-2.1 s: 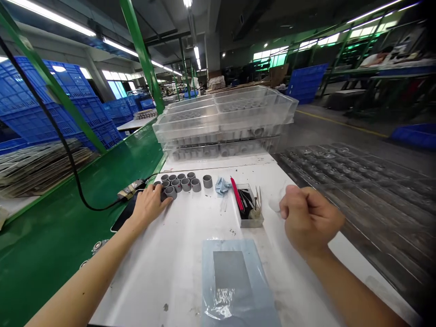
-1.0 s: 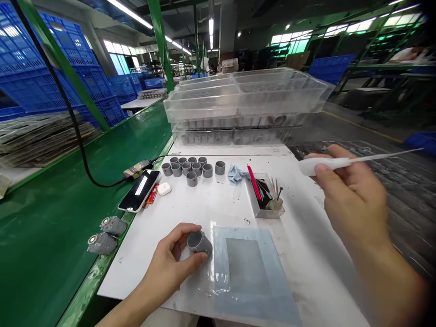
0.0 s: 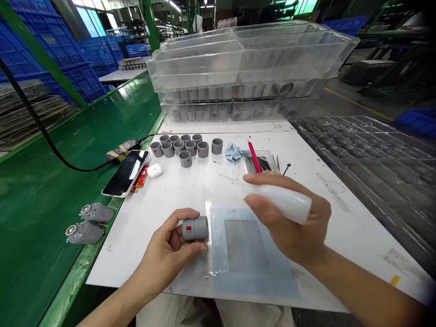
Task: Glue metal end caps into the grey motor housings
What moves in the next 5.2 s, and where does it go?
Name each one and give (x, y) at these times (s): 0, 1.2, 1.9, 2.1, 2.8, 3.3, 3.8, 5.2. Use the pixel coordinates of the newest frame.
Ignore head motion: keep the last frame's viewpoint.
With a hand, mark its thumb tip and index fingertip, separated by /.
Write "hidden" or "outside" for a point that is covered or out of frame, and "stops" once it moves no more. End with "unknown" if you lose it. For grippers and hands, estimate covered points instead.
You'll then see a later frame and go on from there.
grey cylindrical motor housing: (195, 229) (201, 236) (201, 236) (201, 236) (202, 238) (199, 235) (200, 237) (198, 231)
white glue bottle with long nozzle: (281, 202) (246, 211) (247, 210) (245, 210) (250, 207) (253, 210) (249, 207) (254, 202)
left hand: (205, 240)/(198, 216) (206, 239)/(204, 223) (206, 238)/(205, 223) (207, 238)/(205, 223) (207, 240)/(206, 226) (204, 247)/(194, 234) (203, 249)/(197, 236) (199, 235)/(202, 220)
right hand: (246, 195)/(245, 181) (236, 208)/(227, 222) (237, 207)/(226, 220) (235, 204)/(225, 220) (241, 202)/(229, 215) (246, 208)/(235, 226) (241, 205)/(233, 222) (247, 194)/(231, 209)

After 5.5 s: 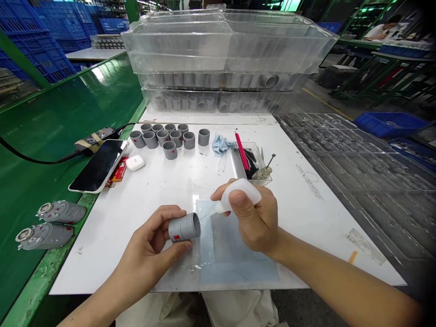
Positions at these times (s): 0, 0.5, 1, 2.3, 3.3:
white glue bottle with long nozzle: (238, 195) (235, 194) (238, 193) (224, 203) (233, 195)
left hand: (187, 238)/(185, 215) (187, 240)/(185, 216) (187, 239)/(186, 218) (184, 245)/(173, 260) (188, 245)/(174, 252)
right hand: (231, 192)/(215, 206) (226, 190)/(212, 202) (235, 182)/(217, 204) (216, 195)/(206, 217) (223, 190)/(210, 204)

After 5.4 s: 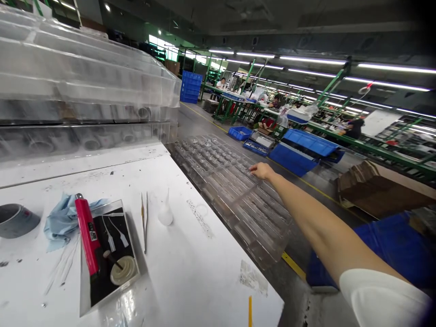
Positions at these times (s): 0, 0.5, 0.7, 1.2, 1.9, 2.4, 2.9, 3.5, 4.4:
grey and metal end cap: hidden (254, 166) (234, 198) outside outside outside outside outside hidden
right hand: (249, 170)/(251, 169) (254, 167)/(255, 165) (239, 202)/(235, 195) outside outside outside outside outside unknown

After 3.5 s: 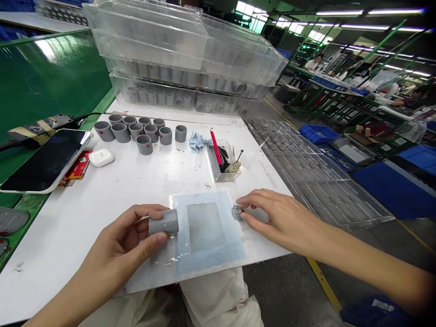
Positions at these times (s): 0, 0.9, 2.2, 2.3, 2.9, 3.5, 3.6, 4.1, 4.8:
grey cylindrical motor housing: (163, 223) (153, 211) (154, 216) (154, 216) (167, 220) (188, 209) (191, 211) (194, 214) (192, 208)
grey and metal end cap: (238, 212) (177, 202) (173, 213) (173, 213) (188, 215) (201, 210) hidden hidden hidden
thin black applicator rod: (240, 156) (240, 156) (240, 156) (240, 156) (240, 156) (240, 156) (240, 156) (239, 157) (200, 191)
left hand: (167, 229)/(161, 218) (152, 212)/(154, 200) (157, 223)/(154, 210) (158, 223)/(154, 211) (166, 229)/(158, 204) (190, 220)/(198, 182) (190, 222)/(199, 181) (189, 222)/(193, 192) (188, 220)/(189, 188)
right hand: (244, 213)/(239, 206) (187, 209)/(177, 193) (184, 218)/(172, 205) (184, 218)/(172, 205) (196, 217)/(190, 209) (210, 213)/(199, 204) (213, 212)/(201, 203) (244, 157)/(244, 154) (207, 192)/(200, 193)

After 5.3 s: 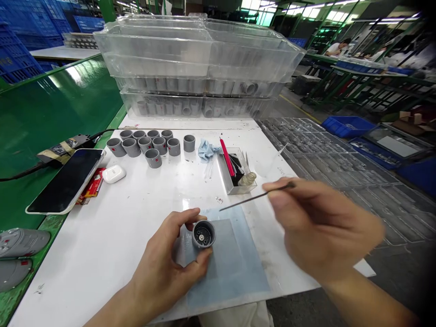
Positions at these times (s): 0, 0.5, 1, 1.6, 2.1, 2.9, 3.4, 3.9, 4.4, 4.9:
grey cylindrical motor housing: (203, 234) (212, 250) (214, 251) (214, 251) (213, 250) (182, 212) (175, 225) (173, 232) (176, 238) (178, 240)
grey and metal end cap: hidden hidden hidden hidden hidden (201, 211) (186, 211) (184, 215) stops
thin black applicator rod: (258, 196) (253, 171) (253, 229) (233, 234) (288, 169) (253, 169) stops
left hand: (199, 246)/(200, 212) (202, 256)/(218, 231) (202, 257)/(219, 231) (203, 260)/(217, 232) (202, 257)/(217, 231) (181, 216)/(176, 195) (165, 225)/(180, 213) (162, 222)/(186, 220) (167, 233)/(189, 223) (169, 235)/(190, 225)
right hand: (266, 191)/(266, 188) (260, 170)/(257, 171) (263, 221)/(261, 219) (240, 235)/(237, 237) (300, 166)/(300, 166) (257, 180)/(259, 183) (205, 207)/(193, 200) (201, 213)/(191, 211) (198, 220)/(191, 216) (198, 222)/(193, 221)

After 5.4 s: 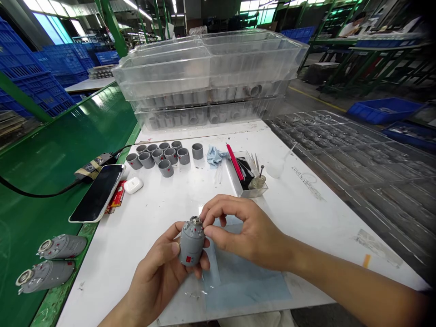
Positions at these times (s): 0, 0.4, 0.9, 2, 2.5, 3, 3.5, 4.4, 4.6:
grey cylindrical motor housing: (191, 246) (192, 248) (188, 246) (186, 251) (183, 245) (181, 251) (182, 254) (181, 252) (182, 249)
white glue bottle with long nozzle: (277, 168) (277, 168) (277, 168) (277, 168) (277, 168) (309, 134) (217, 192) (197, 213) (204, 201)
grey and metal end cap: (194, 225) (195, 228) (191, 234) (189, 240) (182, 228) (183, 240) (185, 245) (185, 244) (184, 239)
left hand: (183, 243)/(201, 233) (182, 245)/(200, 233) (178, 246)/(198, 227) (191, 239)/(202, 240) (178, 228)/(185, 215) (189, 246)/(192, 231) (195, 247)/(194, 238) (196, 249)/(194, 239) (197, 250)/(192, 229)
right hand: (209, 230)/(206, 231) (207, 231)/(208, 234) (202, 239)/(201, 241) (198, 250)/(196, 245) (305, 152)/(310, 132) (301, 136)/(307, 115) (216, 193)/(214, 171) (196, 222)/(189, 218) (207, 207)/(203, 191)

